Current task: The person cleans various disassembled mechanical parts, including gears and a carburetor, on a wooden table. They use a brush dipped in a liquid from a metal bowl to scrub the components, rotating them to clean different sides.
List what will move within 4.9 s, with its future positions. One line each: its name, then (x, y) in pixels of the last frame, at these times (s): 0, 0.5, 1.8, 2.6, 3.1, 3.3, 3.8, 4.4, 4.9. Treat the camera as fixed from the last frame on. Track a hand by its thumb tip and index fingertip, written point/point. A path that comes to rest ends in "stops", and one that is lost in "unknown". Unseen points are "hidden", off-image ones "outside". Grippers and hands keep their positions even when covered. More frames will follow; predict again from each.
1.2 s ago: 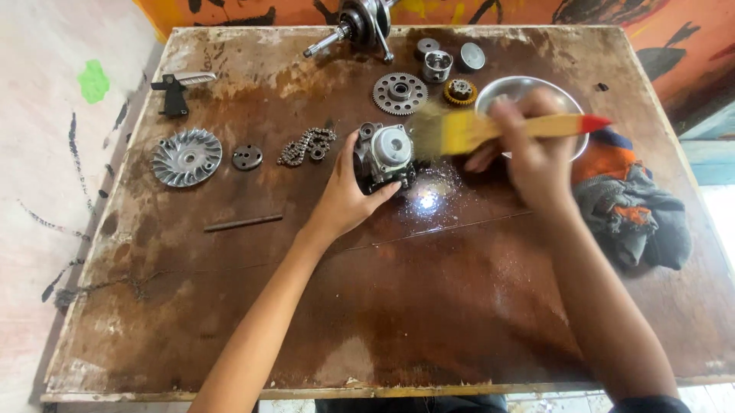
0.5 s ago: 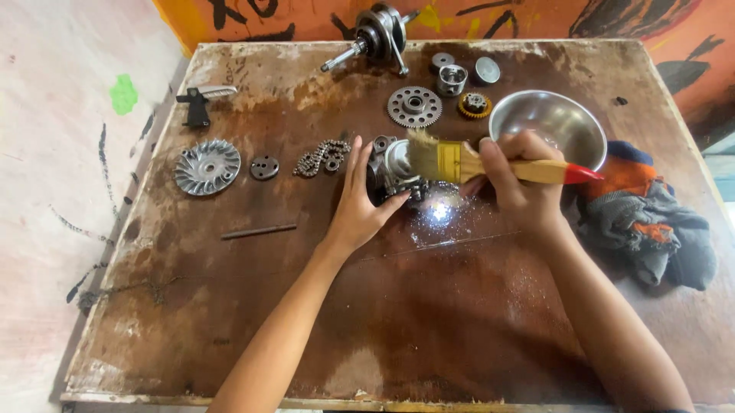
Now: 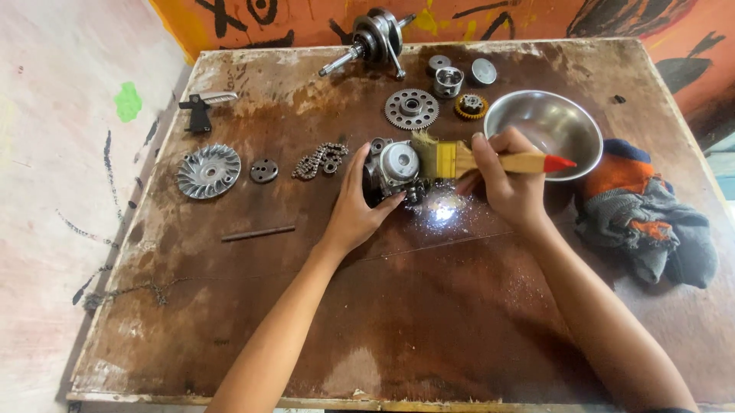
metal carburetor: (395, 170) (396, 167) (393, 170) (390, 170) (375, 180) (381, 176) (389, 172) (398, 170) (395, 167)
yellow paintbrush with red tip: (488, 162) (490, 156) (489, 158) (435, 173) (373, 146) (378, 137) (474, 176) (495, 177) (483, 187)
left hand: (403, 196)/(364, 141) (404, 195)/(365, 141) (402, 202)/(378, 148) (401, 196)/(365, 140) (398, 195)/(363, 148) (398, 197)/(364, 150) (399, 196)/(374, 147) (401, 194)/(377, 158) (394, 172)/(371, 138)
right hand: (473, 141)/(482, 158) (479, 143)/(485, 157) (479, 146)/(486, 162) (414, 160)/(429, 174) (349, 140)/(369, 145) (360, 130)/(380, 137) (465, 152)/(480, 170) (482, 169)/(487, 186) (484, 174)/(488, 186)

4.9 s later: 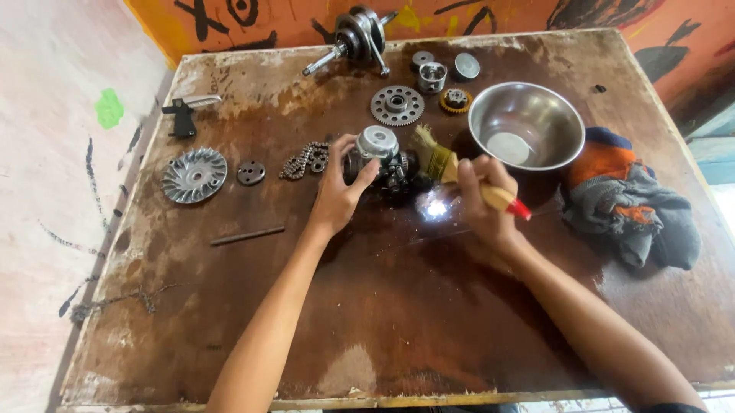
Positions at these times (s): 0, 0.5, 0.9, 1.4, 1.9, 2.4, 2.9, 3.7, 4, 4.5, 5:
yellow paintbrush with red tip: (469, 179) (466, 174) (471, 162) (571, 96) (476, 139) (416, 175) (414, 172) (436, 165) (444, 171) (435, 175) (421, 182)
left hand: (380, 168)/(356, 135) (361, 149)/(350, 127) (365, 183)/(349, 128) (387, 189)/(345, 129) (383, 192)/(341, 129) (384, 195)/(345, 133) (379, 195)/(346, 132) (377, 199)/(347, 132) (376, 199)/(346, 133) (377, 200)/(345, 132) (377, 207)/(345, 131)
right hand: (469, 165)/(474, 177) (468, 158)/(468, 172) (469, 149)/(470, 162) (572, 73)/(579, 91) (467, 116)/(475, 137) (398, 153)/(418, 171) (396, 155)/(417, 173) (416, 152)/(440, 171) (427, 148)/(449, 168) (418, 160)/(444, 180) (409, 165)/(425, 180)

